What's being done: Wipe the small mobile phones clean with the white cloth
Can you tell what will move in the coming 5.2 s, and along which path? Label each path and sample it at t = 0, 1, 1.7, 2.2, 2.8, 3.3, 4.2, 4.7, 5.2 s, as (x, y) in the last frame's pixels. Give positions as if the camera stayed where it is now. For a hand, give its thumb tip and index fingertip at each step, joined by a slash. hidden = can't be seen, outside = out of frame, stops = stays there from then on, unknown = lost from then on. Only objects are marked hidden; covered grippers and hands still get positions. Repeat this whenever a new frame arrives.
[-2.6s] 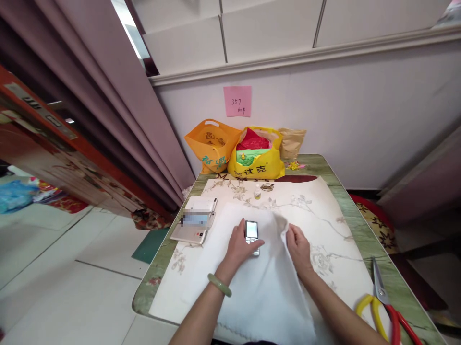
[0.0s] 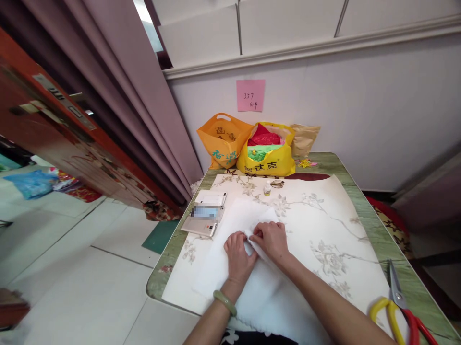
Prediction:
small silver keypad phone: (249, 239) (258, 233) (256, 230) (250, 240) (256, 229) (255, 230) (245, 237) (244, 238) (250, 230)
left hand: (253, 249)/(248, 240) (257, 247)/(248, 239) (250, 243)/(250, 241) (252, 243)/(252, 240) (250, 242)/(251, 236) (249, 242)/(249, 236) (250, 245)/(242, 234) (249, 246)/(243, 236) (251, 243)/(241, 232)
right hand: (252, 235)/(256, 237) (260, 233)/(264, 237) (275, 214)/(278, 220) (253, 228)/(258, 233) (268, 214)/(269, 218) (268, 217)/(269, 221) (252, 227)/(254, 231) (250, 228)/(253, 231) (268, 217)/(270, 223)

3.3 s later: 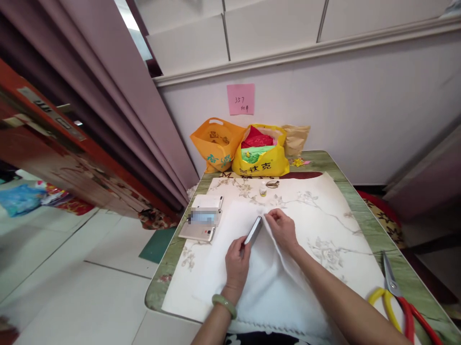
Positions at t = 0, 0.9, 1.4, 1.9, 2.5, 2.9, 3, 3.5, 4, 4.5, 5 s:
small silver keypad phone: (253, 231) (244, 239) (243, 240) (248, 232) (247, 234) (246, 234) (243, 233) (257, 232) (246, 251) (247, 251) (250, 238)
left hand: (248, 244)/(248, 238) (250, 247)/(241, 236) (249, 247)/(242, 238) (250, 245)/(240, 234) (255, 241)/(249, 223) (252, 239)/(245, 224) (250, 235)/(245, 222) (260, 233)/(261, 233) (247, 255)/(248, 254) (248, 254)/(249, 255) (251, 254)/(242, 239)
right hand: (265, 217)/(266, 221) (250, 228)/(253, 232) (249, 229)/(252, 233) (265, 218)/(268, 223) (262, 234)/(265, 234) (255, 221)/(258, 224) (262, 218)/(265, 222) (263, 222)/(266, 227) (249, 240)/(253, 244) (254, 234)/(257, 239) (282, 215)/(285, 221)

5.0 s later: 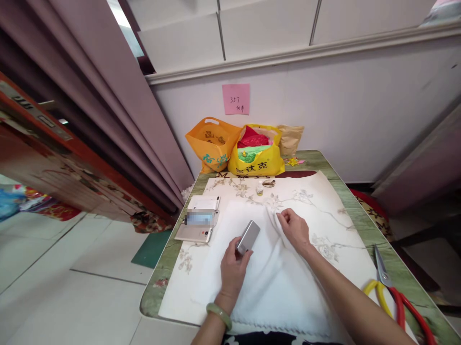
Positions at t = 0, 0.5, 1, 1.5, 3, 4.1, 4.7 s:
small silver keypad phone: (248, 238) (241, 245) (247, 239) (251, 239) (248, 244) (255, 241) hidden
left hand: (249, 254)/(240, 239) (244, 254)/(238, 240) (248, 251)/(240, 243) (252, 254)/(245, 245) (256, 252)/(245, 239) (256, 255)/(248, 243) (255, 260)/(254, 252)
right hand: (279, 214)/(282, 220) (248, 237)/(252, 240) (263, 217)/(266, 221) (255, 221)/(258, 226) (254, 232)/(257, 237) (264, 226)/(267, 231) (270, 224)/(266, 223)

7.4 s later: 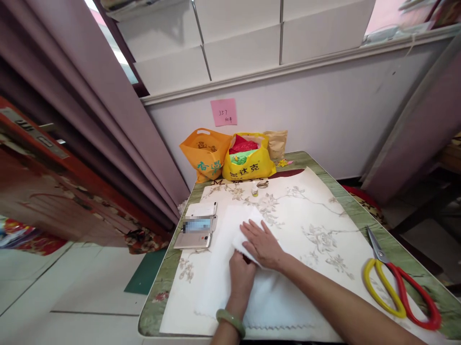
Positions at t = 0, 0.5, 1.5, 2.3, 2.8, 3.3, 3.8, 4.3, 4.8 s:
small silver keypad phone: (246, 258) (246, 258) (250, 248) (250, 251) (264, 245) (255, 261) (255, 247) (254, 241) (256, 241)
white cloth: (259, 274) (259, 275) (265, 270) (268, 280) (272, 278) (267, 281) (268, 278) (264, 276) (263, 280)
left hand: (256, 254)/(253, 246) (255, 255)/(249, 242) (260, 251)/(249, 239) (259, 255)/(251, 245) (261, 262)/(261, 248) (260, 258)/(264, 253) (258, 253)/(256, 247) (252, 245)/(250, 231) (251, 244)/(253, 242)
right hand: (245, 242)/(241, 226) (249, 240)/(245, 223) (307, 274)/(309, 262) (266, 257)/(263, 246) (284, 222)/(281, 226) (256, 251)/(245, 238) (267, 234)/(271, 218) (285, 221)/(282, 223) (250, 250)/(242, 233)

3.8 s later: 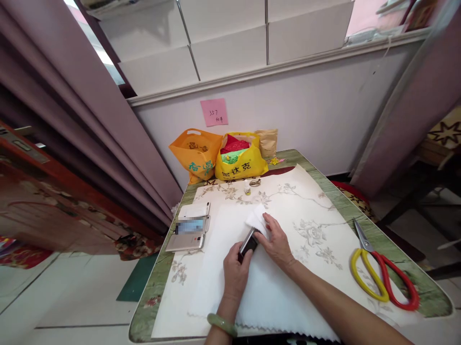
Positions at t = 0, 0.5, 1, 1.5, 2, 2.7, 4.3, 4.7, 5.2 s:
small silver keypad phone: (248, 245) (246, 239) (248, 240) (250, 240) (259, 252) (247, 259) (255, 246) (249, 239) hidden
white cloth: (261, 275) (256, 273) (255, 277) (259, 270) (260, 274) (251, 276) (258, 278) (259, 275) (250, 282)
left hand: (251, 251)/(249, 245) (244, 243)/(242, 230) (244, 242)/(246, 241) (247, 240)/(248, 234) (256, 242)/(257, 238) (243, 242)/(251, 240) (246, 237)/(259, 238) (242, 236)/(251, 232) (227, 238)/(241, 229)
right hand: (259, 232)/(262, 216) (276, 218)/(273, 220) (242, 248)/(234, 232) (265, 207)/(259, 202) (256, 217)/(254, 226) (249, 233)/(246, 235) (259, 219)/(256, 226) (274, 208)/(262, 214) (234, 256)/(232, 232)

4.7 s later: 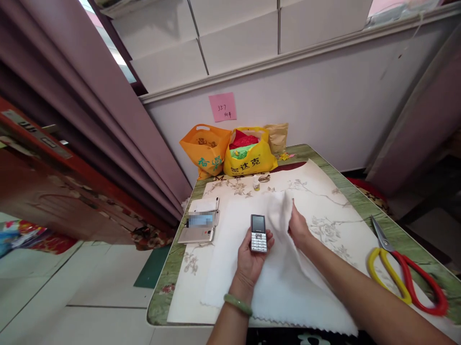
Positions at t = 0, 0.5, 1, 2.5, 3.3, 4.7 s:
small silver keypad phone: (259, 233) hidden hidden hidden (262, 247) (270, 202)
white cloth: (269, 268) (261, 274) (265, 271) (265, 268) (267, 273) (284, 255)
left hand: (252, 230)/(261, 226) (237, 231)/(251, 223) (239, 231)/(256, 223) (239, 228)/(260, 223) (258, 232)/(260, 225) (271, 199)/(270, 205)
right hand: (285, 202)/(272, 208) (244, 249)/(241, 225) (256, 237)/(253, 217) (252, 233)/(246, 229) (264, 224)/(262, 218) (279, 209)/(267, 214)

